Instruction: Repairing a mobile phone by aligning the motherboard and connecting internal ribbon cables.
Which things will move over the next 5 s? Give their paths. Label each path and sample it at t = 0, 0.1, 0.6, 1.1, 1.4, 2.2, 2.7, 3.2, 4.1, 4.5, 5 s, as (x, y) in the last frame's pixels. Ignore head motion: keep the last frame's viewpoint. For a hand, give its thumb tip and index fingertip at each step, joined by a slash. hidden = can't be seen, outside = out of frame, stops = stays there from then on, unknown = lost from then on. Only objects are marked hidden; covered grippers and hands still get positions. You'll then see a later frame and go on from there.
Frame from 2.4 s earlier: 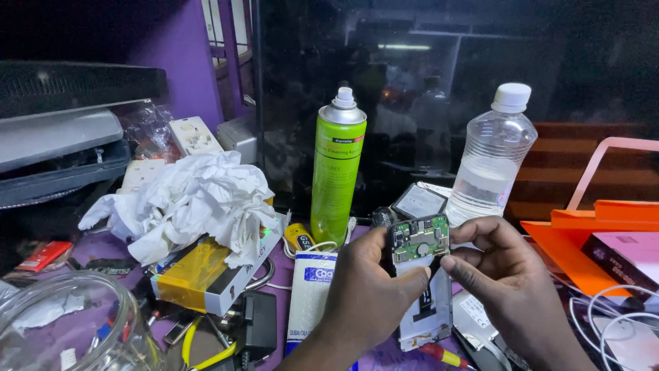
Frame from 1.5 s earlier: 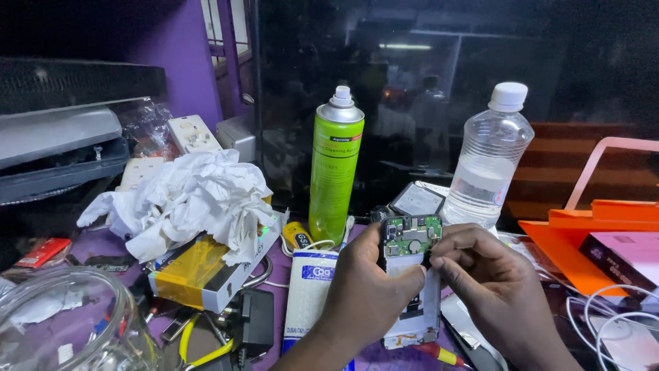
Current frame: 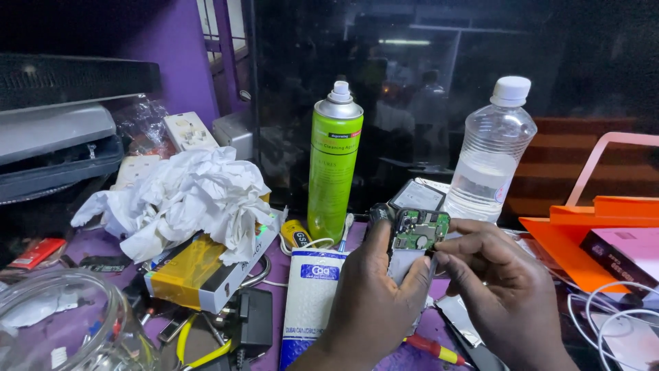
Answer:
opened phone with green motherboard: (414, 268) (413, 267) (412, 266) (410, 265) (406, 265) (396, 263) (392, 259) (389, 269) (409, 276) (411, 270) (406, 275)
left hand: (429, 258)/(416, 228) (427, 256)/(415, 227) (429, 260)/(415, 231) (426, 257)/(413, 230) (424, 255)/(411, 229) (409, 251)/(402, 243) (407, 248)/(398, 229) (411, 238)/(403, 230) (432, 261)/(427, 240) (429, 253)/(427, 231) (427, 258)/(427, 240)
right hand: (443, 263)/(436, 253) (443, 262)/(437, 254) (441, 264)/(439, 256) (439, 263)/(435, 252) (436, 263)/(429, 248) (423, 266)/(414, 248) (420, 268)/(409, 252) (424, 274)/(412, 246) (437, 261)/(435, 261) (437, 255)/(437, 258) (430, 263)/(430, 263)

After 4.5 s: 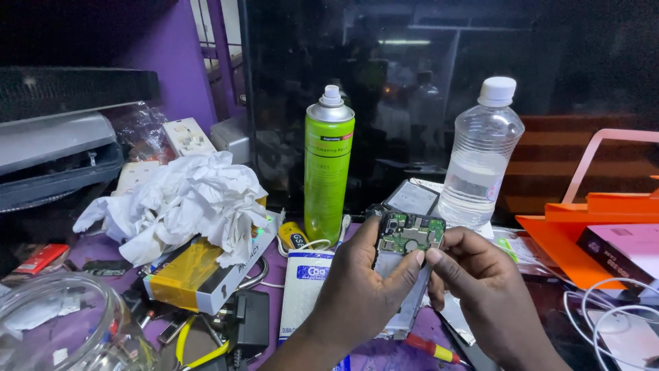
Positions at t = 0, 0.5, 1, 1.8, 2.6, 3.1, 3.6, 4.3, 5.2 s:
left hand: (418, 253)/(417, 231) (417, 257)/(417, 240) (410, 256)/(413, 233) (412, 258)/(409, 230) (420, 265)/(414, 252) (419, 264)/(413, 241) (424, 268)/(412, 249) (420, 273)/(411, 265) (425, 268)/(411, 244)
right hand: (429, 254)/(429, 257) (422, 263)/(423, 262) (424, 259)/(424, 258) (426, 256)/(441, 233) (433, 262)/(447, 252) (429, 267)/(441, 257) stops

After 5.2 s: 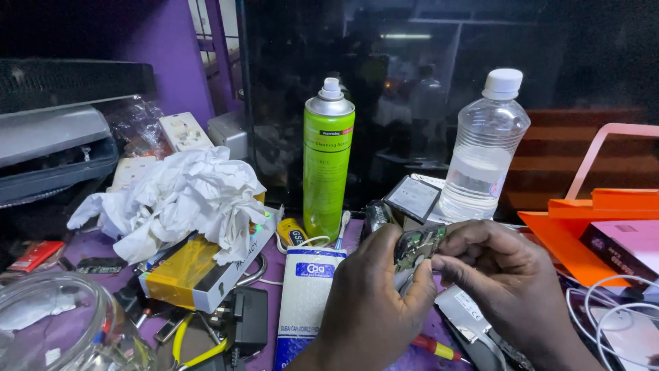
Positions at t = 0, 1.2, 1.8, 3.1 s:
opened phone with green motherboard: (411, 266) (406, 268) (407, 267) (428, 276)
left hand: (428, 266)/(414, 241) (425, 270)/(407, 236) (429, 264)/(422, 236) (415, 257)/(402, 206)
right hand: (436, 267)/(442, 256) (427, 265)/(443, 256) (431, 262)/(433, 226) (431, 254)/(425, 247)

